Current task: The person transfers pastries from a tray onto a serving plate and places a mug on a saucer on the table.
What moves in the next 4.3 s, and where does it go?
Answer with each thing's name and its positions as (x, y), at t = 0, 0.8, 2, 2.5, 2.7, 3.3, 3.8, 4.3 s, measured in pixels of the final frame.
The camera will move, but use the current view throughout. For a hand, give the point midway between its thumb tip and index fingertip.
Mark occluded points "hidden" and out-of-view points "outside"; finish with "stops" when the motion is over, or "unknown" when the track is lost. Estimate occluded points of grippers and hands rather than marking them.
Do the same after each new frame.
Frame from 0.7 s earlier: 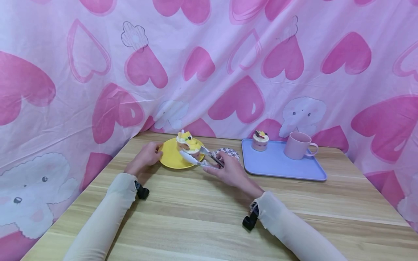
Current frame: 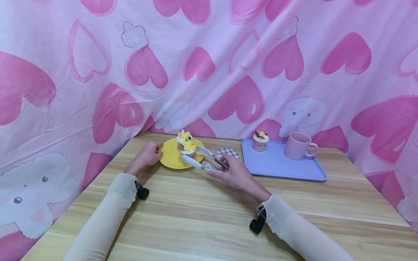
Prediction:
metal tongs with white tips: (207, 162) (199, 163) (210, 159) (223, 157) (226, 158) (238, 158) (248, 158) (260, 155)
cup pastry with yellow fruit topping: (188, 152) (176, 152) stops
right hand: (214, 170) (205, 171) (216, 167) (229, 165) (233, 165) (245, 166) (254, 165) (264, 161)

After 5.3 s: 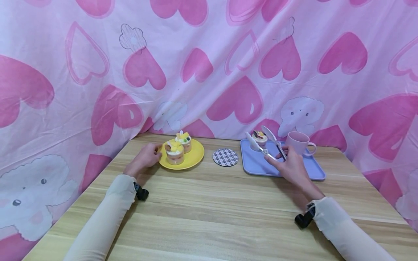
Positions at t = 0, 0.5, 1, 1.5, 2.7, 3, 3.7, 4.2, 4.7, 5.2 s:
metal tongs with white tips: (270, 147) (272, 148) (272, 149) (271, 152) (272, 154) (272, 154) (268, 152) (263, 152) (257, 153) (251, 155)
cup pastry with chocolate stick topping: (259, 141) (259, 141) (259, 141) (259, 141) (259, 141) (258, 141) (254, 140) (248, 140) (241, 141) (234, 142)
right hand: (275, 154) (277, 155) (277, 156) (276, 159) (277, 161) (277, 161) (273, 159) (268, 159) (263, 159) (256, 160)

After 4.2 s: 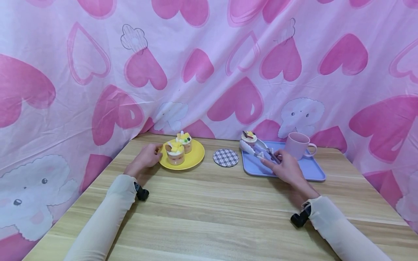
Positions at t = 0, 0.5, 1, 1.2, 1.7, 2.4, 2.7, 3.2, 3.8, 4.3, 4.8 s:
metal tongs with white tips: (263, 153) (258, 154) (251, 155) (249, 156) (242, 158) (230, 160) (226, 160) (220, 159) (213, 158) (209, 159) (207, 159)
cup pastry with chocolate stick topping: (248, 141) (242, 141) (234, 143) (231, 144) (224, 145) (213, 147) (209, 148) (203, 148) (196, 147) (192, 149) (192, 149)
right hand: (269, 159) (263, 159) (257, 161) (254, 162) (248, 163) (238, 163) (234, 163) (227, 161) (219, 161) (215, 163) (214, 163)

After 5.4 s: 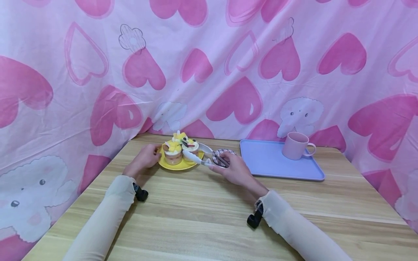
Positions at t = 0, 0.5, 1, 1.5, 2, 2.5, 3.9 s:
metal tongs with white tips: (207, 159) (209, 158) (218, 156) (229, 156) (242, 157) (252, 156) (296, 174)
right hand: (214, 163) (217, 163) (224, 162) (235, 163) (249, 163) (258, 163) (301, 183)

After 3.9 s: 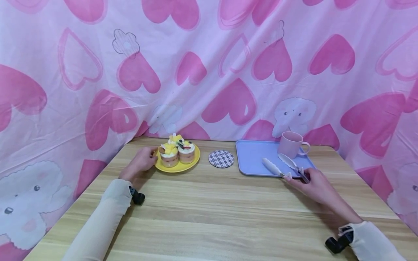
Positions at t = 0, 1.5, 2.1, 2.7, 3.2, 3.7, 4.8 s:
left hand: (157, 153) (162, 136) (194, 141) (211, 146) (216, 154) (214, 165) (215, 160)
right hand: (296, 181) (303, 156) (304, 143) (302, 141) stops

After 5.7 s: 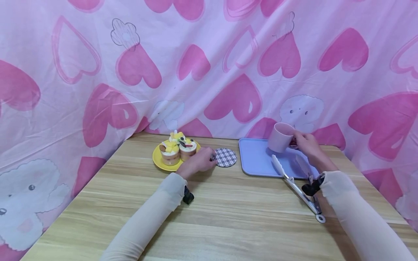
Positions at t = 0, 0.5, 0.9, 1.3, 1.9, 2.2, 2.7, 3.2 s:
pink mug: hidden hidden (254, 137) (244, 139) (233, 143) (231, 145) (228, 147) (225, 148)

